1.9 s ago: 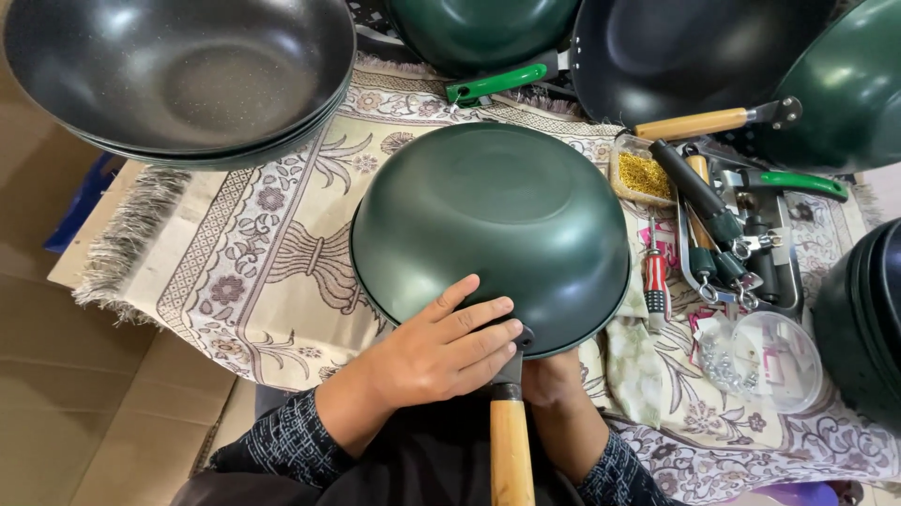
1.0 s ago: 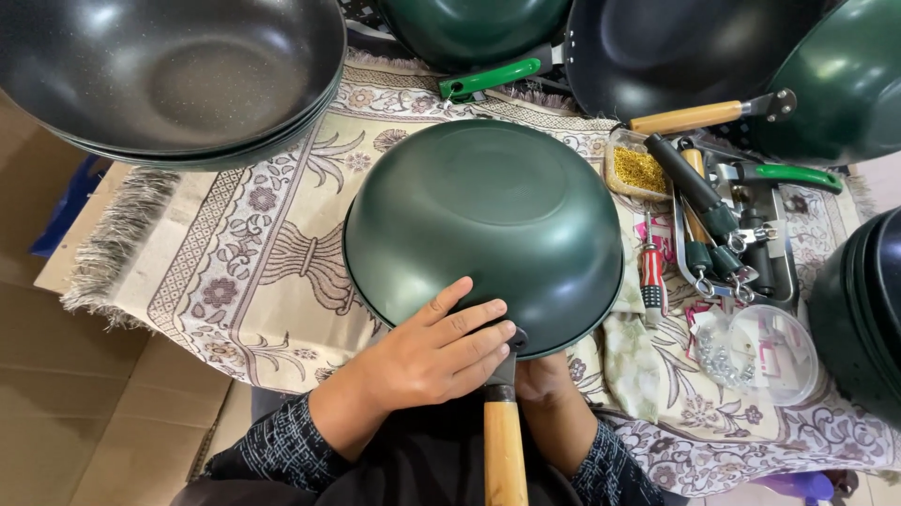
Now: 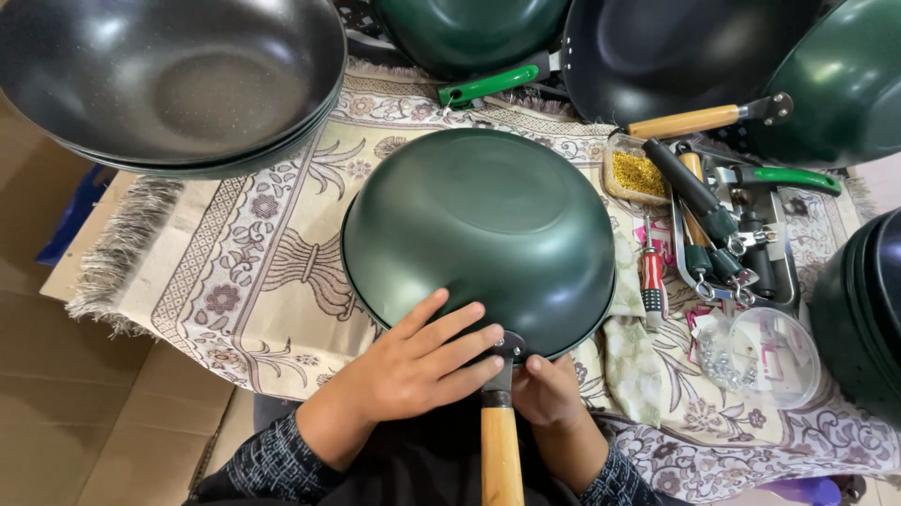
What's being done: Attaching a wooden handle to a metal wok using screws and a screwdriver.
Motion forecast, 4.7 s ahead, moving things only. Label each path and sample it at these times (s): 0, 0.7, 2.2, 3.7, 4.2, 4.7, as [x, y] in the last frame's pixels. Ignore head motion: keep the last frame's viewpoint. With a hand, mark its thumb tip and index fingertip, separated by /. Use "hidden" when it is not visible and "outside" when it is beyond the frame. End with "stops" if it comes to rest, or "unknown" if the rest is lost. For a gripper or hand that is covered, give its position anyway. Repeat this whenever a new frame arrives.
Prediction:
green metal wok: [479, 239] [482, 243] [526, 188] [507, 175] stops
wooden handle with metal bracket: [500, 447] [497, 450] [627, 382] [643, 347] stops
left hand: [478, 370]/[494, 364] [478, 368]/[485, 334] [580, 262]/[575, 246] [600, 249]/[584, 212] stops
right hand: [529, 359]/[519, 313] [534, 368]/[524, 334] [724, 354]/[727, 351] [624, 252]/[627, 249] [609, 254]/[614, 250] [605, 258]/[611, 257]

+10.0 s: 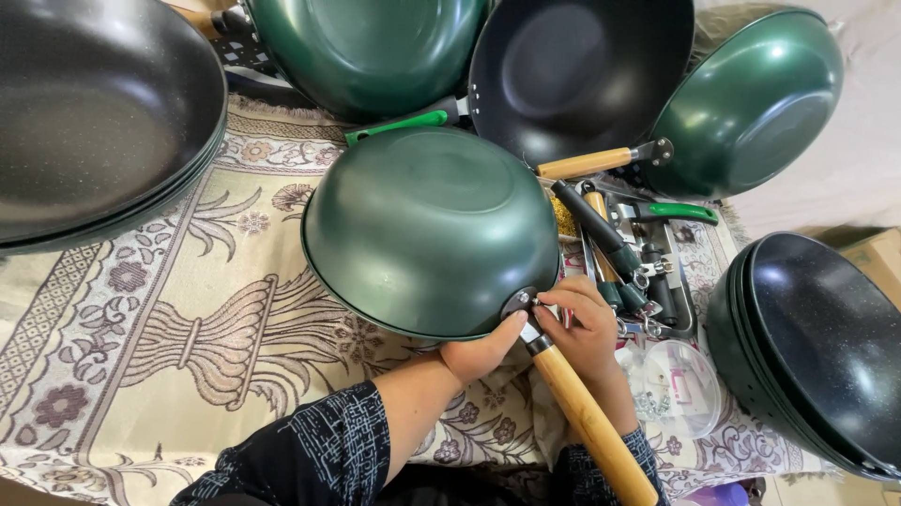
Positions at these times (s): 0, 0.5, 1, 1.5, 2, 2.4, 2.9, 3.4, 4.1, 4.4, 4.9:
right hand: [534, 305]/[541, 297] [531, 307]/[542, 294] [535, 306]/[539, 295] [533, 305]/[539, 295] [533, 306]/[539, 298] [545, 302]/[539, 298] [543, 301]/[539, 297] [540, 304]/[542, 297] [548, 301]/[543, 293] [551, 297]/[548, 297] [540, 303]/[540, 294]

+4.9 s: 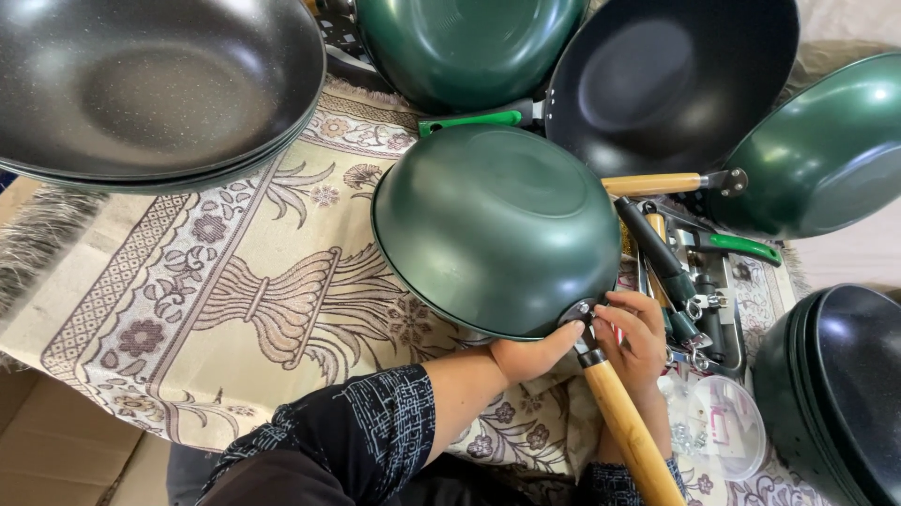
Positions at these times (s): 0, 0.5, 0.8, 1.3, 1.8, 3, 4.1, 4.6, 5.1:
green metal wok: [497, 231] [497, 229] [497, 230] [499, 229] [500, 228] [502, 230] [516, 228] [519, 227] [524, 227]
wooden handle with metal bracket: [622, 416] [624, 418] [625, 422] [628, 423] [628, 422] [630, 424] [641, 429] stops

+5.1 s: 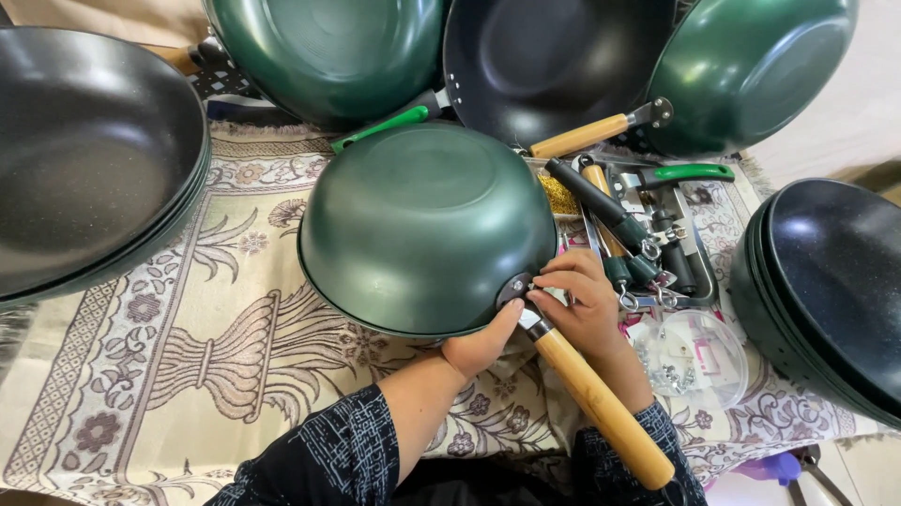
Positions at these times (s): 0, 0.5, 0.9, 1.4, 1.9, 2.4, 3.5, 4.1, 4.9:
right hand: [527, 289]/[533, 279] [539, 286]/[535, 277] [536, 288]/[535, 280] [537, 287]/[532, 282] [530, 289]/[539, 276] [528, 290]/[535, 283] [550, 281]/[538, 282] [546, 284]/[537, 285] [528, 292]/[532, 277]

